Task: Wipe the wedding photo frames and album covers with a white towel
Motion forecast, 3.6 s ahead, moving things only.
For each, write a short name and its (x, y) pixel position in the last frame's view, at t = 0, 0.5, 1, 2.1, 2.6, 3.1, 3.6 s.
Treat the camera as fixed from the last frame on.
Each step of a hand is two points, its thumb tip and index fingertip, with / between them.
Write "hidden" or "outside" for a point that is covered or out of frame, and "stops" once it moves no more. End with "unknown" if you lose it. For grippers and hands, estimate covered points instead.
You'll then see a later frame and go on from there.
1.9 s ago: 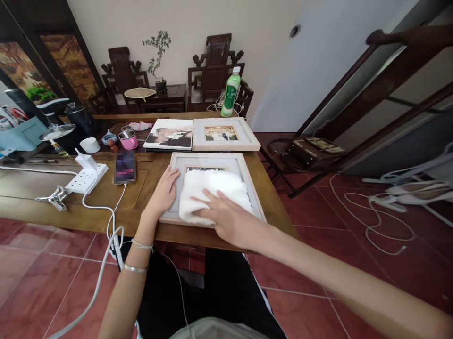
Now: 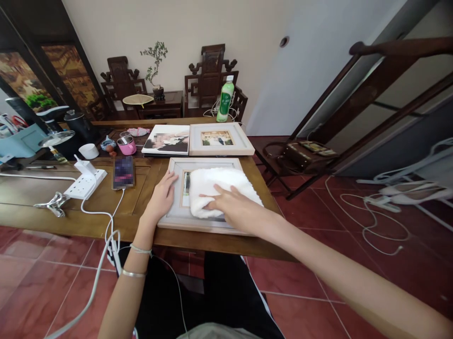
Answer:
white fluffy towel: (221, 191) (235, 202) (195, 161) (192, 154) (250, 159) (259, 206) (239, 169)
left hand: (173, 187)/(181, 177) (171, 188)/(179, 175) (168, 177)/(168, 165) (171, 188)/(175, 172) (170, 188)/(177, 175) (171, 189)/(182, 180) (171, 188)/(183, 181)
right hand: (232, 212)/(200, 215) (243, 231)/(208, 227) (193, 176)/(175, 171) (195, 168)/(176, 164) (249, 174)/(229, 174) (272, 237)/(231, 225) (234, 188)/(214, 179)

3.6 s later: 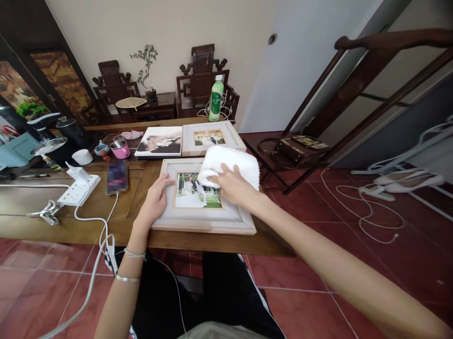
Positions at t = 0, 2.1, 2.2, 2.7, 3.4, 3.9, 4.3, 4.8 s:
white fluffy towel: (230, 168) (207, 201) (192, 205) (250, 206) (252, 206) (237, 170) (242, 202) (225, 187)
right hand: (226, 187)/(207, 179) (202, 227)/(176, 226) (196, 230)/(172, 228) (260, 238)/(225, 234) (269, 238)/(234, 233) (245, 190)/(220, 188) (256, 226)/(222, 214) (224, 211)/(201, 203)

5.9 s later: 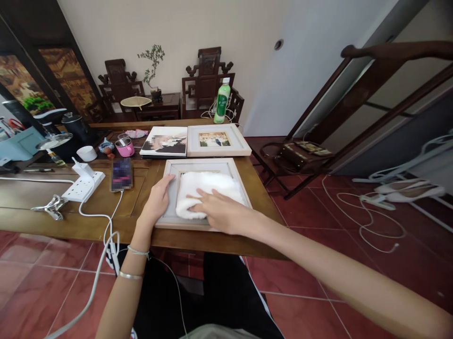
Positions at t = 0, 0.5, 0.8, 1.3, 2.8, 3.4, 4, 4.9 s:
white fluffy towel: (209, 193) (197, 190) (243, 198) (190, 164) (223, 177) (215, 175) (207, 215) (243, 214)
left hand: (168, 185)/(176, 176) (167, 183)/(171, 172) (170, 189)/(175, 176) (166, 191)/(174, 184) (167, 190)/(174, 190) (167, 190)/(176, 187) (169, 186)/(176, 177) (169, 188)/(172, 174)
right hand: (213, 213)/(185, 209) (190, 214)/(175, 211) (248, 222)/(221, 224) (196, 174)/(176, 173) (225, 194)/(204, 192) (217, 194)/(192, 187) (216, 240)/(185, 240) (255, 247)/(222, 244)

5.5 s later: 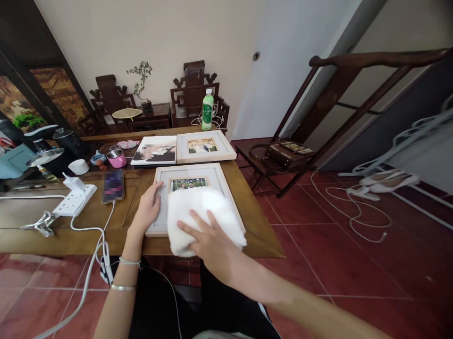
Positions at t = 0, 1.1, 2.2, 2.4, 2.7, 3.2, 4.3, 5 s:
white fluffy towel: (203, 218) (247, 219) (215, 185) (215, 165) (217, 204) (210, 170) (187, 176) (220, 214)
right hand: (203, 247)/(190, 253) (265, 249)/(226, 243) (217, 203)/(194, 194) (212, 182)/(196, 173) (217, 228)/(192, 223) (206, 189)/(189, 179) (182, 196)/(168, 190) (228, 240)/(196, 245)

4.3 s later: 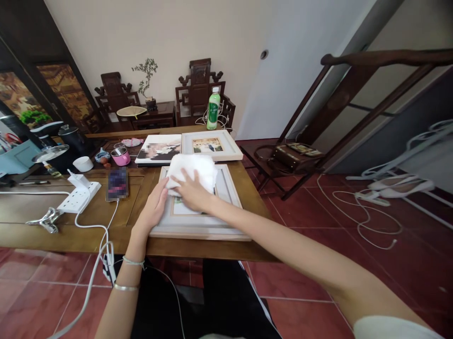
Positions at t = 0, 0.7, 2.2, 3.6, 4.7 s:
white fluffy towel: (193, 175) (229, 215) (237, 169) (244, 237) (244, 237)
white-framed garden wedding photo: (195, 197) (194, 197) (195, 197) (189, 134) (208, 139)
left hand: (166, 189)/(169, 179) (170, 195)/(175, 187) (164, 196)/(173, 187) (149, 139)/(155, 144) (187, 142)/(180, 144)
right hand: (187, 195)/(172, 189) (235, 243)/(201, 246) (234, 187)/(216, 191) (244, 128)/(232, 137) (233, 142)/(237, 143)

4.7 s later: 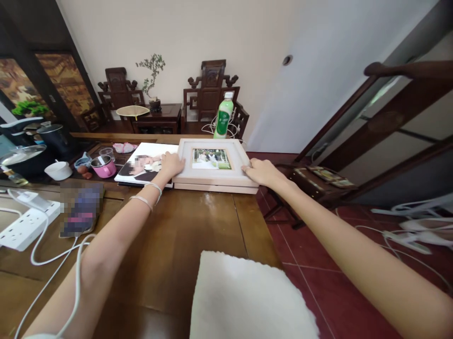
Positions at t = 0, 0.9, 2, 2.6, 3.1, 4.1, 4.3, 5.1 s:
white fluffy towel: (249, 303) (264, 301) (315, 248) (241, 235) (240, 234) (240, 212) (224, 212) (235, 278)
wedding album with couple close-up cover: (147, 165) (139, 165) (157, 326) (180, 291) (182, 274) (185, 278) (183, 279) (177, 270)
left hand: (185, 158)/(176, 159) (129, 165)/(117, 172) (130, 270)/(130, 249) (161, 247)/(163, 232) (163, 230)/(158, 208) (146, 262)/(153, 233) stops
right hand: (244, 166)/(250, 167) outside outside (254, 310)/(219, 292) (250, 305)/(213, 279) (249, 275)/(214, 253) (232, 251)/(201, 231) outside

